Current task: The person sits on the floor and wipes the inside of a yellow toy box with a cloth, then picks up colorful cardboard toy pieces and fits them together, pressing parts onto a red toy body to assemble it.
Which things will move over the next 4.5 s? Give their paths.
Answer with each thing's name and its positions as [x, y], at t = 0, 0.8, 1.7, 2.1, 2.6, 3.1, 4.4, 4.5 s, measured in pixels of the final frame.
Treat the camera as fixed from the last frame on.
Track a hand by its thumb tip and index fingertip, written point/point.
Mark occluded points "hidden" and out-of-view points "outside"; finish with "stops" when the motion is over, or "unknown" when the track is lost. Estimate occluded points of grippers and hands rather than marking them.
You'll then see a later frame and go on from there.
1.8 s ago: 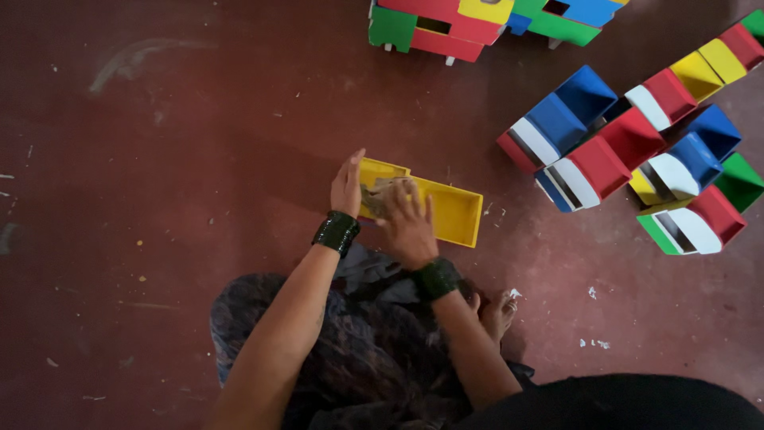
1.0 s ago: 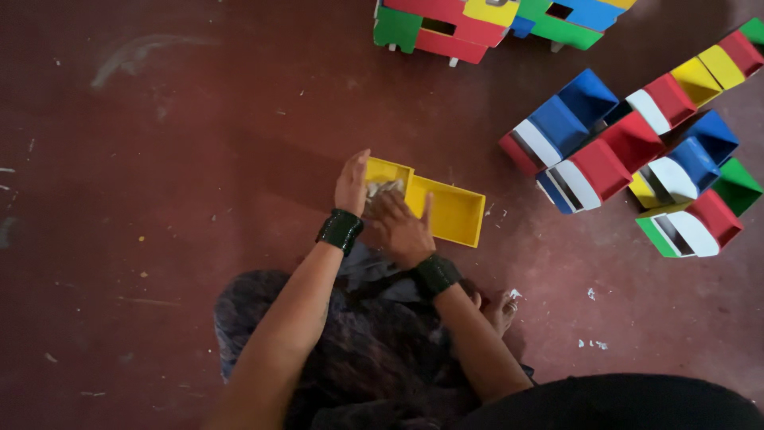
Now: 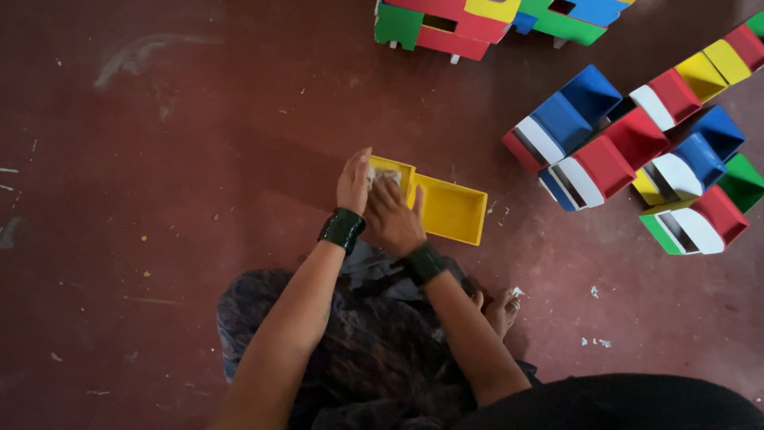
small crumpled gray cloth: [383, 179] [381, 196] [380, 175] [384, 188] [383, 195] [385, 195] [383, 182] [380, 178]
right hand: [366, 212]/[367, 189] [382, 214]/[379, 206] [396, 198]/[389, 172] [404, 195]/[393, 187] [374, 223]/[371, 209] [370, 234]/[369, 207] [376, 205]/[384, 178] [368, 204]/[375, 173]

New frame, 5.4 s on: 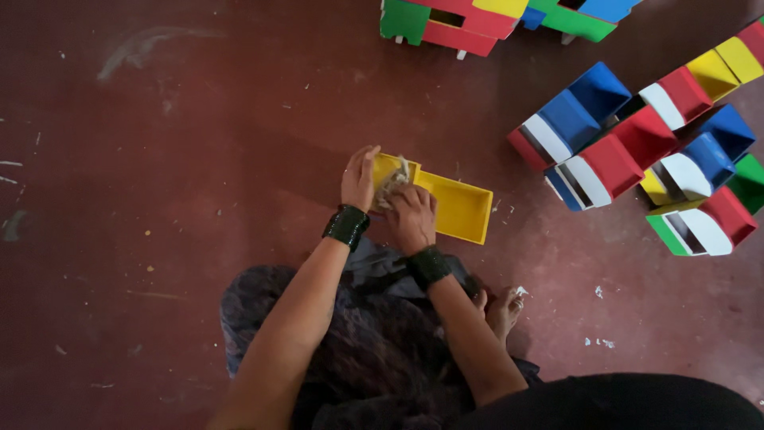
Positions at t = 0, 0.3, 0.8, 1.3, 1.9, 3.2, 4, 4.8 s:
left hand: [369, 151]/[379, 144] [371, 150]/[381, 143] [368, 149]/[379, 142] [366, 148]/[377, 140] [365, 148]/[377, 139] [371, 151]/[380, 141] [379, 150]/[385, 138] [442, 253]/[450, 232]
right hand: [387, 210]/[387, 196] [389, 202]/[388, 189] [396, 176]/[395, 169] [392, 192]/[380, 178] [397, 194]/[400, 185] [385, 202]/[389, 176] [377, 233]/[373, 206] [396, 208]/[393, 179]

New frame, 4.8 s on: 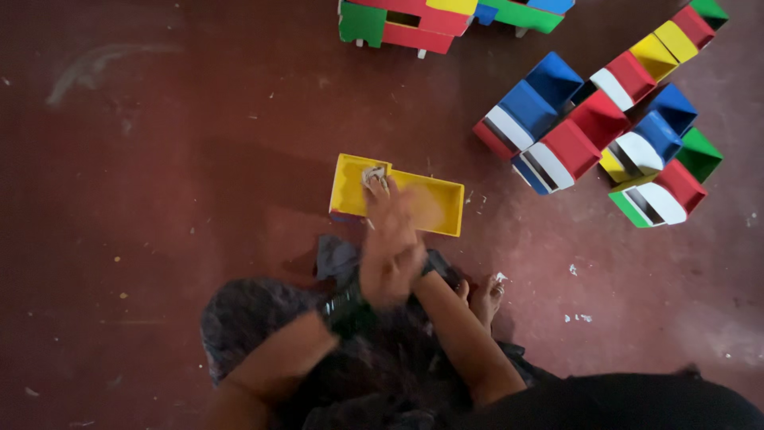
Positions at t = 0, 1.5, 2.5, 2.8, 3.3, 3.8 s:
small crumpled gray cloth: [374, 178] [360, 177] [387, 199] [411, 185] [388, 177] [412, 175]
left hand: [415, 244]/[420, 222] [389, 422]/[395, 400] [278, 327]/[279, 298] [334, 204]/[326, 181] [338, 189]/[328, 171] [338, 183]/[333, 165]
right hand: [371, 207]/[364, 179] [343, 223]/[351, 187] [400, 207]/[397, 200] [423, 191]/[418, 182] [390, 191]/[384, 181] [419, 185]/[414, 174]

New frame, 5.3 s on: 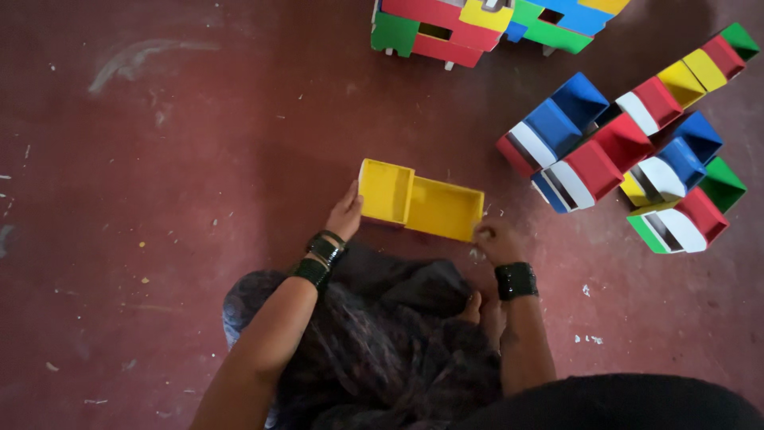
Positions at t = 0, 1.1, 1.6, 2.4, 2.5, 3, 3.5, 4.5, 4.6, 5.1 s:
yellow open-top toy truck: [420, 202] [436, 202] [435, 202] [434, 229] stops
small crumpled gray cloth: [480, 239] [426, 208] [451, 218] [399, 205] [399, 205] [393, 211] [391, 195] [414, 199] [420, 196] [400, 211]
left hand: [365, 190]/[357, 173] [391, 210]/[372, 188] [400, 218]/[374, 178] [383, 216]/[378, 185] [385, 215]/[380, 183] [381, 218]/[382, 182] [383, 219]/[380, 184] [388, 208]/[386, 176] [390, 205]/[393, 182] [393, 221]/[400, 199]
right hand: [476, 232]/[478, 225] [435, 215]/[434, 204] [460, 217]/[458, 208] [428, 209]/[421, 190] [423, 211]/[417, 191] [400, 217]/[403, 198] [398, 217]/[393, 197] [420, 208]/[427, 197] [423, 204]/[430, 196] [407, 219]/[411, 196]

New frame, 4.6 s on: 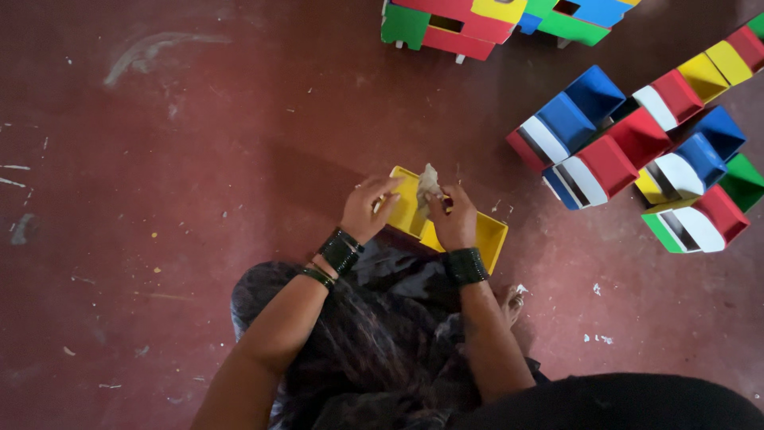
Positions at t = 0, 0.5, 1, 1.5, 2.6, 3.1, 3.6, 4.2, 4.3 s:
small crumpled gray cloth: [427, 190] [408, 205] [409, 210] [416, 211] [415, 206] [421, 212] [412, 231] [401, 189] [402, 179]
left hand: [397, 198]/[400, 175] [400, 215]/[407, 193] [398, 212]/[403, 188] [416, 230]/[413, 201] [409, 214]/[403, 199] [402, 207]/[398, 196] [387, 200]/[381, 174] [381, 208]/[386, 180] [380, 209]/[386, 180]
right hand: [430, 198]/[438, 190] [414, 212]/[419, 190] [415, 217]/[412, 197] [432, 211]/[428, 203] [421, 208]/[423, 202] [413, 217]/[418, 209] [414, 233]/[410, 222] [406, 191]/[406, 187] [404, 181]/[402, 176]

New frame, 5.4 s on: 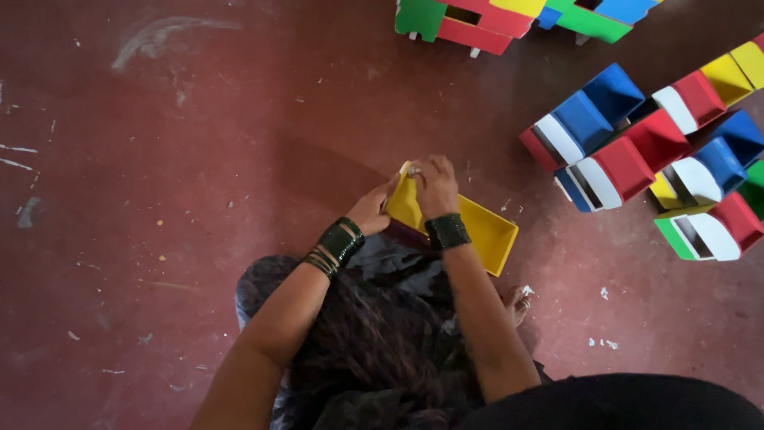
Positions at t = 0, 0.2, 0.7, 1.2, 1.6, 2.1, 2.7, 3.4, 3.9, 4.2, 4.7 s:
small crumpled gray cloth: [414, 172] [414, 176] [426, 214] [389, 208] [474, 211] [448, 218] [446, 223] [457, 205] [446, 232] [531, 222] [519, 236]
left hand: [387, 213]/[397, 173] [386, 214]/[397, 173] [389, 208]/[402, 172] [390, 212]/[399, 174] [393, 211]/[399, 172] [402, 196]/[398, 173] [400, 197]/[397, 177] [403, 198]/[395, 179] [408, 196]/[388, 180] [405, 197]/[392, 184] [396, 214]/[388, 190]
right hand: [421, 173]/[418, 163] [413, 181]/[409, 171] [425, 210]/[421, 206] [395, 211]/[392, 206] [479, 211]/[476, 203] [448, 221]/[440, 204] [454, 218]/[447, 211] [462, 204]/[463, 199] [451, 220]/[451, 226] [531, 214]/[537, 221] [509, 228]/[515, 216]

